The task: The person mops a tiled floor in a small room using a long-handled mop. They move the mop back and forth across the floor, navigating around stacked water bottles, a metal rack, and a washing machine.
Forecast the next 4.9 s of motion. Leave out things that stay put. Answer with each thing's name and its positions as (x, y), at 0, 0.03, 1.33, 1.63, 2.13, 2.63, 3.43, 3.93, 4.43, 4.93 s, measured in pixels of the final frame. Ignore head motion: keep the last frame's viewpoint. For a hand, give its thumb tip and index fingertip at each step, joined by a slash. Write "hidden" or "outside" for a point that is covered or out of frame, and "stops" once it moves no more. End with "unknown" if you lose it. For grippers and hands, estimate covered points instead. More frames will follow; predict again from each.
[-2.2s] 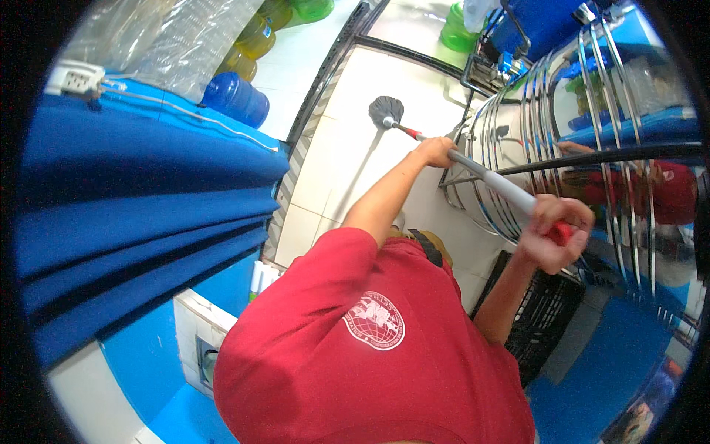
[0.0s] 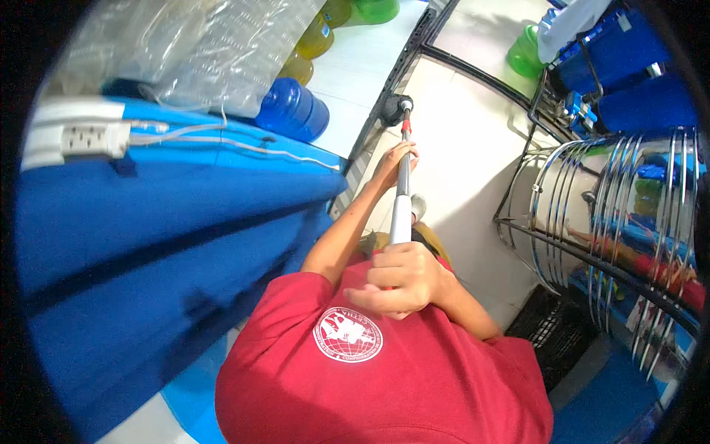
long-handled mop with gray head: (404, 172) (405, 169) (421, 127) (403, 219) (371, 327) (400, 283) (407, 272) (323, 386) (338, 388) (393, 339)
left hand: (417, 160)/(415, 154) (418, 158)/(415, 154) (421, 127)/(430, 124) (401, 197)/(410, 204) (348, 366)/(355, 369) (387, 311)/(394, 311) (405, 247)/(410, 245) (325, 360)/(329, 356) (334, 364)/(338, 362) (391, 309)/(396, 306)
right hand: (367, 291)/(357, 291) (368, 286)/(357, 287) (385, 184)/(380, 175) (380, 300)/(380, 289) outside outside/(375, 443) (380, 389)/(378, 368) outside outside (358, 438)/(371, 431)

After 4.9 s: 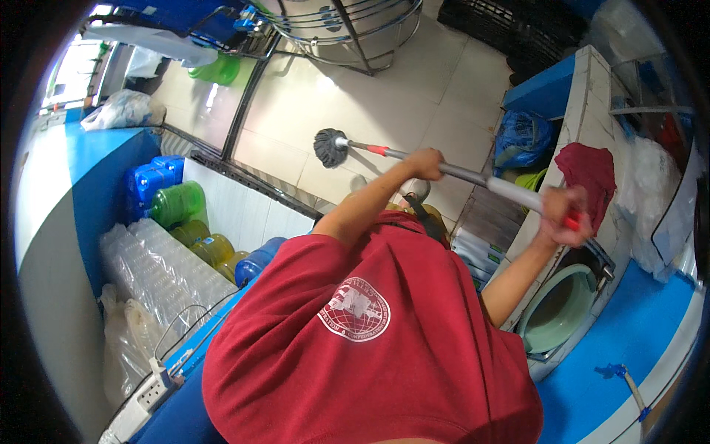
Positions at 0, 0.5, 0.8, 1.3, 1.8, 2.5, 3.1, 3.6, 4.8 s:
long-handled mop with gray head: (450, 170) (301, 151) (302, 132) (397, 186) (440, 274) (494, 175) (494, 256) (481, 212) (284, 103)
left hand: (437, 175)/(437, 170) (283, 150)/(284, 132) (298, 138)/(301, 121) (394, 190)/(397, 183) (433, 264)/(442, 268) (478, 161)/(480, 153) (468, 242)/(467, 235) (464, 198)/(459, 191) (306, 119)/(306, 108)
right hand: (585, 223)/(570, 200) (345, 164)/(337, 174) (320, 125)/(310, 139) (534, 243)/(509, 239) outside/(451, 432) (567, 291)/(547, 264) (545, 395)/(547, 388) (525, 336)/(520, 331) (305, 152)/(299, 155)

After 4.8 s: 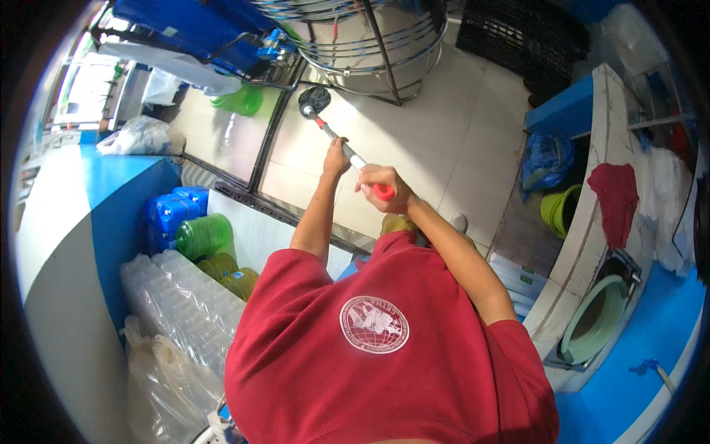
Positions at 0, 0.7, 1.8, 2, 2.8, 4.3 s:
long-handled mop with gray head: (333, 135) (489, 181) (327, 122) (308, 119) (246, 68) (166, 75)
left hand: (349, 151)/(348, 140) (518, 197)/(512, 192) (369, 139)/(360, 124) (352, 133)/(345, 122) (285, 81)/(279, 70) (208, 64)/(206, 60)
right hand: (370, 188)/(364, 191) (643, 242)/(617, 241) (381, 142)/(379, 153) (356, 138)/(346, 145) (235, 19)/(219, 17) (87, 43)/(92, 39)

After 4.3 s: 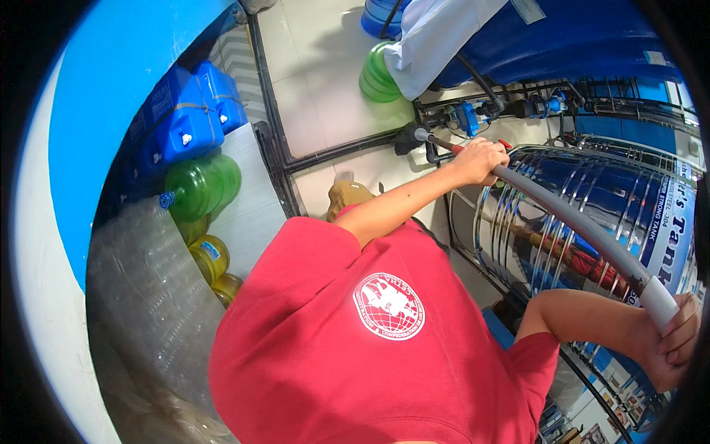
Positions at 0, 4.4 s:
long-handled mop with gray head: (508, 175) (463, 133)
left hand: (494, 174)/(501, 168) (444, 146)/(445, 145)

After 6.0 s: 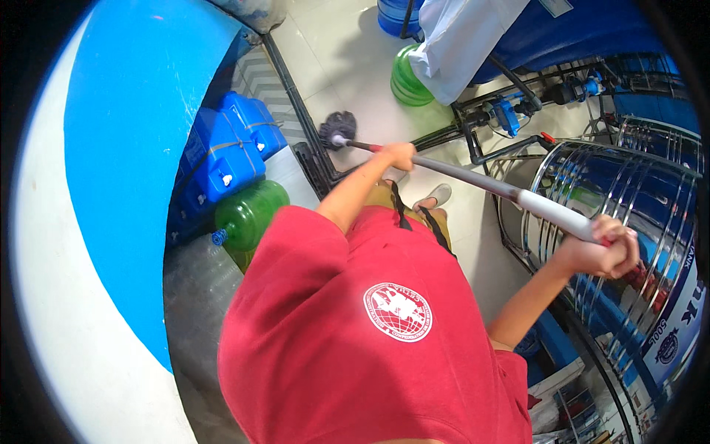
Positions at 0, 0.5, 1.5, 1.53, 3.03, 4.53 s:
long-handled mop with gray head: (427, 163) (443, 171) (381, 129) (376, 126) (411, 153) (425, 171)
left hand: (409, 166)/(412, 164) (427, 168)/(427, 163) (362, 126)/(360, 117) (359, 123)/(356, 113) (398, 149)/(397, 144) (414, 164)/(412, 161)
right hand: (631, 234)/(632, 232) (665, 335)/(654, 326) (519, 209)/(532, 210) (504, 198)/(522, 196) (565, 247)/(578, 234) (569, 256)/(569, 233)

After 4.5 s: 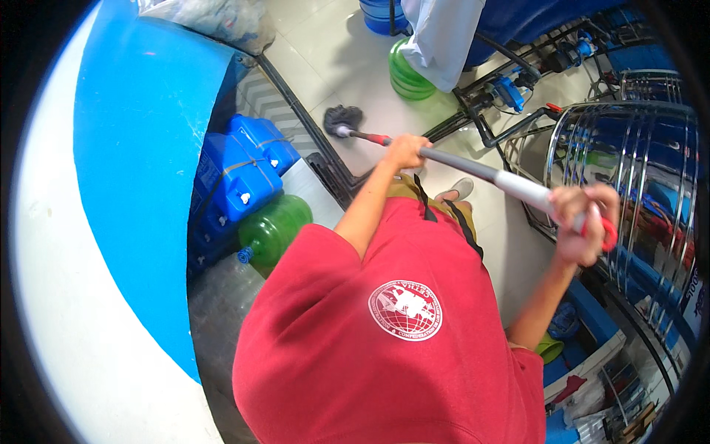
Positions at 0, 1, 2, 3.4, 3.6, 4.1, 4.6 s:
long-handled mop with gray head: (436, 155) (531, 226) (510, 222) (495, 223) (491, 229) (394, 157) (316, 78)
left hand: (426, 153)/(423, 151) (497, 206)/(495, 202) (474, 195)/(473, 191) (526, 221)/(519, 221) (521, 226)/(512, 227) (424, 160)/(420, 156) (381, 136)/(351, 112)
right hand: (593, 211)/(589, 186) (638, 307)/(637, 299) (602, 308)/(603, 303) (604, 274)/(600, 273) (596, 283)/(592, 284) (489, 224)/(487, 229) (370, 101)/(367, 102)

